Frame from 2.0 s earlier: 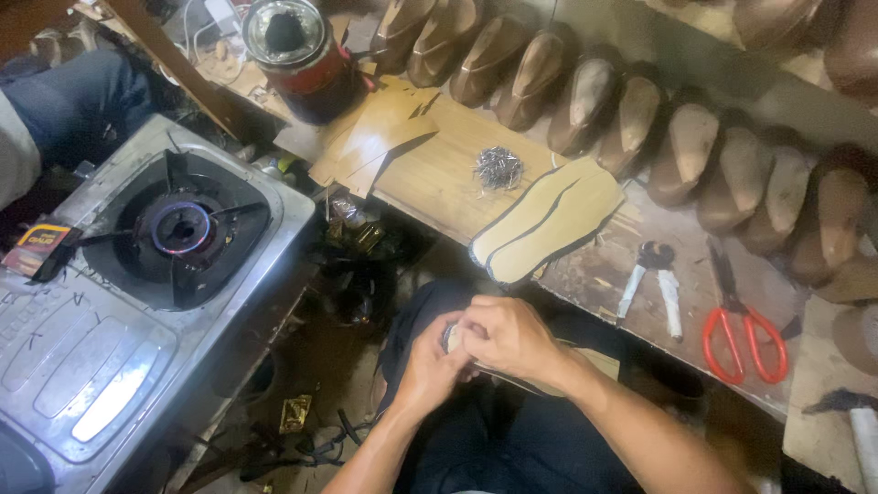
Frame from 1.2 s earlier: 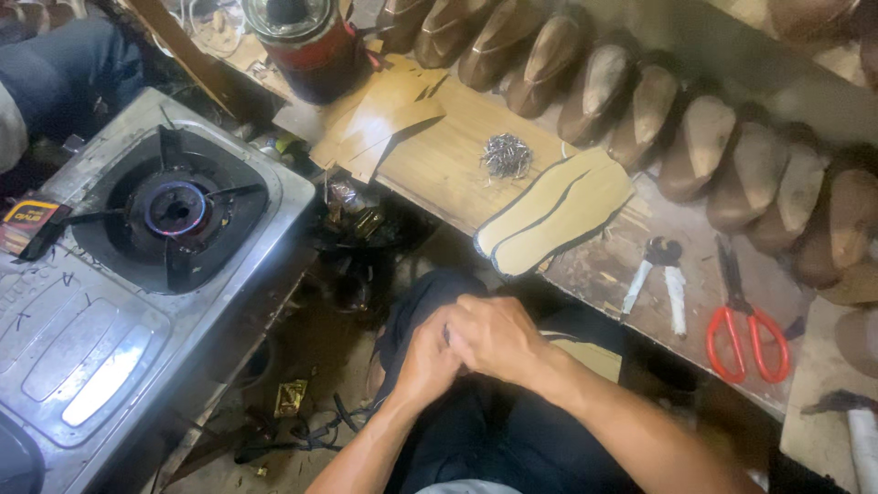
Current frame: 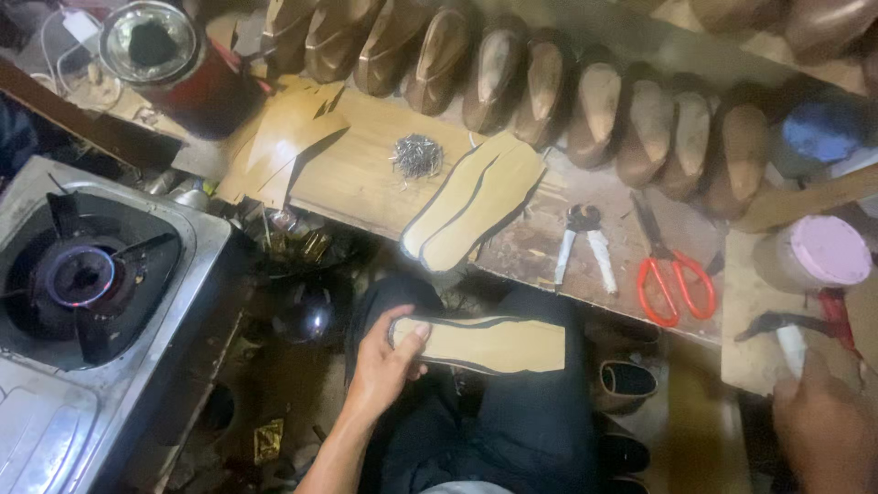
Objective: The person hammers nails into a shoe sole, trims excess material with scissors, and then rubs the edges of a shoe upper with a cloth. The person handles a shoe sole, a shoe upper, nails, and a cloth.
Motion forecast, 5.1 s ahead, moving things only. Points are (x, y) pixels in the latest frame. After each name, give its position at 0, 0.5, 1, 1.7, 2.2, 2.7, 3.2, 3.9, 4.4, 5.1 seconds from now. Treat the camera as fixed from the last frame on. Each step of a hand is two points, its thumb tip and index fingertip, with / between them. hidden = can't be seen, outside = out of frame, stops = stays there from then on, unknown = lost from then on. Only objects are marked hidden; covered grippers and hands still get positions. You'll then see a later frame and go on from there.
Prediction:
hammer with white-wrapped handle: (793, 350) (550, 380) (429, 373) (433, 374) (554, 449) (552, 466) stops
tan insole with black edge: (491, 344) (481, 351) (496, 350) (492, 349) (480, 348) (527, 391) (486, 437) (476, 424) (427, 406) (405, 394)
wooden shoe last: (460, 321) (454, 327) hidden hidden (450, 324) (506, 366) (479, 378) (472, 365) hidden hidden
left hand: (422, 331)/(414, 310) (422, 336)/(413, 315) (408, 337)/(410, 319) (408, 339)/(407, 319) (412, 335)/(403, 319) (443, 408)/(437, 385) (482, 426)/(478, 373) (470, 405)/(474, 370) (402, 364)/(413, 344) (381, 357)/(393, 345)
right hand: (787, 366)/(811, 361) (552, 405)/(556, 373) (435, 400)/(432, 368) (431, 402)/(428, 369) (546, 469)/(554, 430) (571, 406)/(576, 371) (498, 436)/(505, 403) (481, 418)/(490, 384) (449, 234)/(450, 216) (352, 134)/(361, 131)

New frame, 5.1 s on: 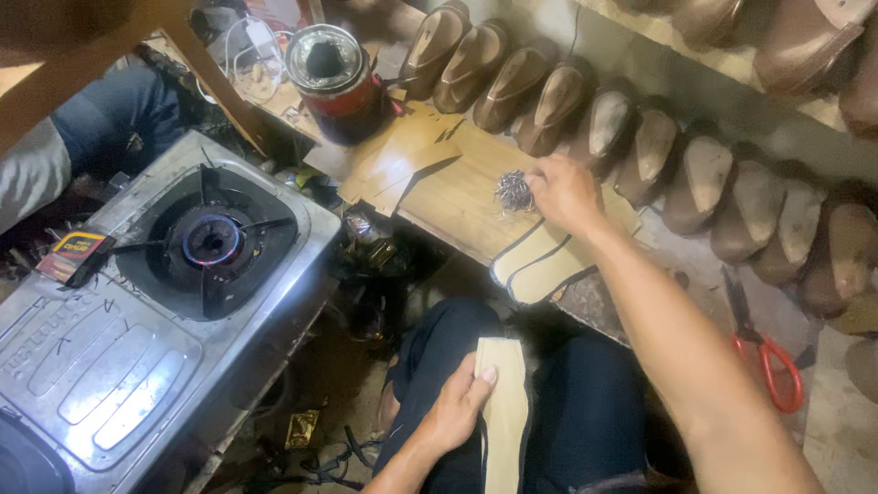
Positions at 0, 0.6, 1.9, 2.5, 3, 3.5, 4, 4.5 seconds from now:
hammer with white-wrapped handle: outside outside outside outside outside outside outside (685, 493)
tan insole with black edge: (505, 412) (509, 411) (512, 407) (592, 435) (623, 446) (608, 445) (601, 434) (603, 447)
small metal nail: hidden hidden (542, 186) (636, 389) (639, 405) (622, 403) (624, 396) (631, 406)
left hand: (490, 371)/(496, 362) (495, 373)/(499, 365) (498, 368)/(501, 355) (608, 393)/(603, 381) (646, 403)/(642, 395) (624, 410)/(632, 402) (619, 401)/(621, 398) (618, 409)/(626, 406)
right hand: (517, 169)/(521, 167) (521, 156)/(525, 154) (552, 161)/(549, 164) (644, 405)/(638, 384) (642, 416)/(642, 403) (626, 407)/(635, 403) outside/(653, 480) outside/(703, 475)

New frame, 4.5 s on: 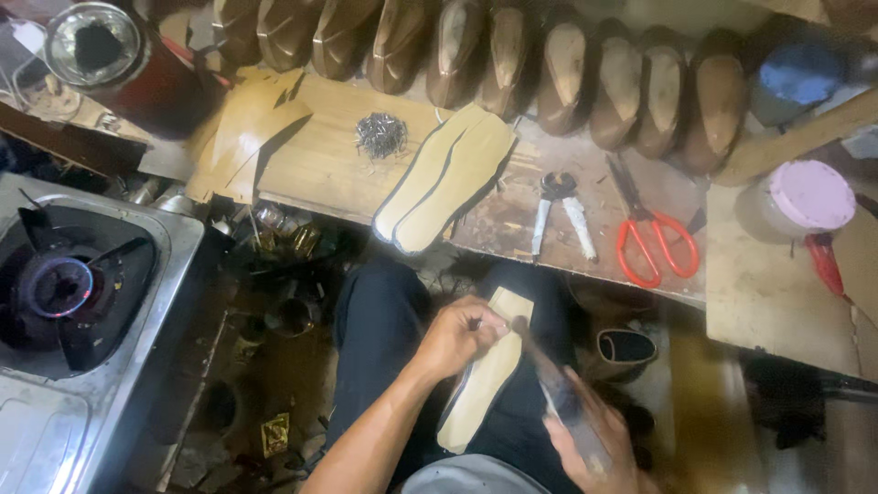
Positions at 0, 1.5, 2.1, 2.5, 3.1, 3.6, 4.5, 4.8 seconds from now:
hammer with white-wrapped handle: (560, 392) (745, 326) (876, 328) stops
red-handled scissors: (642, 220) (642, 220) (642, 220) (642, 226) (518, 372) (474, 409) (490, 392) (513, 357)
tan insole with black edge: (486, 373) (505, 323) (434, 301) (382, 314) (375, 296) (405, 320) (424, 328) (429, 321)
wooden shoe last: hidden hidden (433, 382) (403, 392) (410, 384) (434, 400) (452, 403) (455, 398)
left hand: (494, 332)/(502, 327) (529, 371)/(491, 297) (439, 345)/(446, 319) (385, 348)/(394, 330) (363, 323)/(387, 301) (386, 346)/(415, 329) (417, 356)/(440, 339) (426, 351)/(448, 336)
right hand: (548, 417)/(564, 372) (736, 361)/(754, 330) (713, 296)/(724, 270) (649, 270)/(669, 250) (517, 413)/(529, 384) (492, 422)/(494, 373) (504, 412)/(522, 396) (504, 377)/(527, 373)

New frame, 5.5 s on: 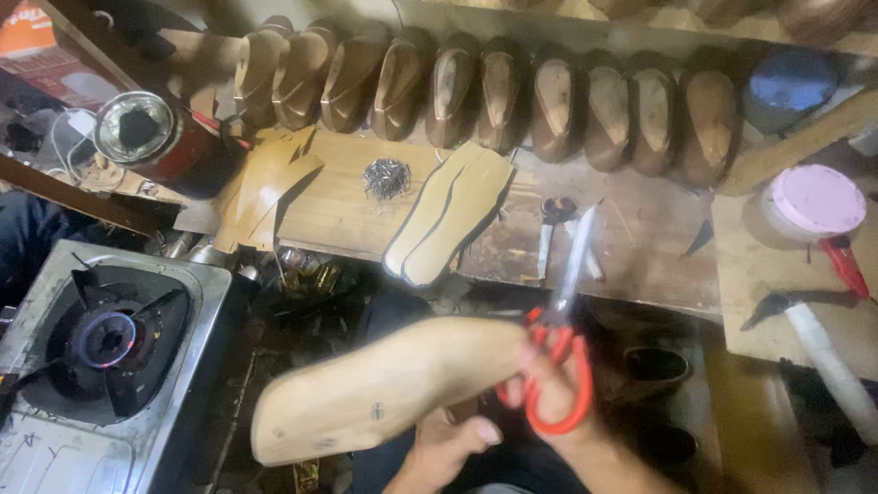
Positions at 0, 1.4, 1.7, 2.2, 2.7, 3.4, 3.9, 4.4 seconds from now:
red-handled scissors: (556, 327) (504, 423) (500, 424) (511, 423) (609, 326) (471, 420) (487, 416) (532, 401)
tan insole with black edge: hidden (351, 362) (357, 365) (363, 364) (488, 357) (415, 386) (428, 402) (462, 399)
wooden shoe last: (384, 387) (329, 411) (342, 417) (344, 412) (501, 394) (405, 452) (415, 465) (439, 459)
left hand: (495, 426)/(490, 364) (435, 450)/(435, 418) (444, 456)/(444, 425) (441, 453)/(441, 424) (435, 443)/(427, 400) (414, 418)/(422, 396) (437, 436)/(448, 416) (464, 435)/(470, 417)
right hand: (531, 350)/(527, 336) (500, 449)/(518, 430) (501, 446)/(522, 436) (503, 443)/(534, 439) (594, 346)/(571, 332) (482, 452)/(486, 415) (505, 446)/(502, 412) (553, 421)/(544, 405)

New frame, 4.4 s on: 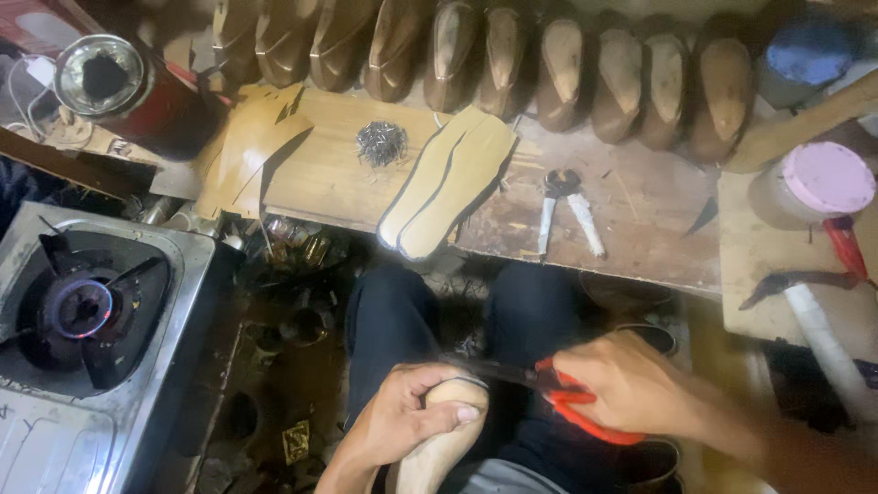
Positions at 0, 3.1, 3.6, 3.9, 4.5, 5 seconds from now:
red-handled scissors: (545, 381) (641, 217) stops
left hand: (469, 415)/(475, 396) (568, 437)/(574, 392) (462, 345)/(459, 329) (456, 354)/(453, 343) (519, 374)/(508, 304) (482, 393)/(465, 300)

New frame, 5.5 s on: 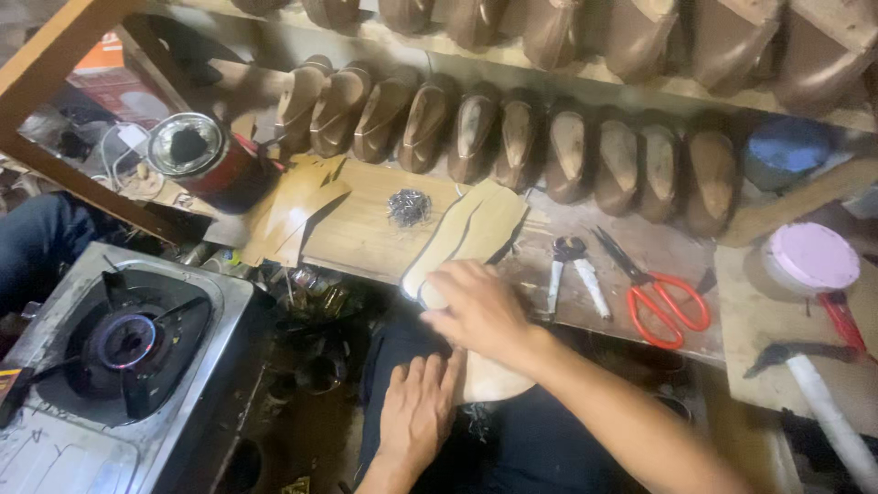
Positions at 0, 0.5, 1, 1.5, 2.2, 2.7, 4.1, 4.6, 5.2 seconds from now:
wooden shoe last: (491, 377) (475, 378) (480, 378) (480, 351) (378, 381) (376, 381) (447, 367) (455, 351) (426, 393)
tan insole with black edge: (442, 240) (442, 240) (442, 215) (552, 365) (494, 371) (495, 369) (458, 399) (478, 374) (462, 373)
stack of tan insoles with black edges: (481, 236) (515, 239) (501, 247) stops
left hand: (441, 395)/(454, 345) (431, 396)/(442, 349) (430, 401)/(442, 354) (441, 390)/(450, 339) (391, 405)/(379, 358) (390, 404)/(373, 355) (377, 396)/(381, 376) (407, 367)/(406, 354) (386, 363)/(388, 353)
right hand: (430, 318)/(431, 277) (423, 311)/(426, 271) (388, 262)/(377, 249) (467, 394)/(461, 366) (409, 398)/(402, 373) (407, 397)/(402, 370) (533, 396)/(531, 368) (500, 314)/(502, 289) (416, 237)/(409, 231)

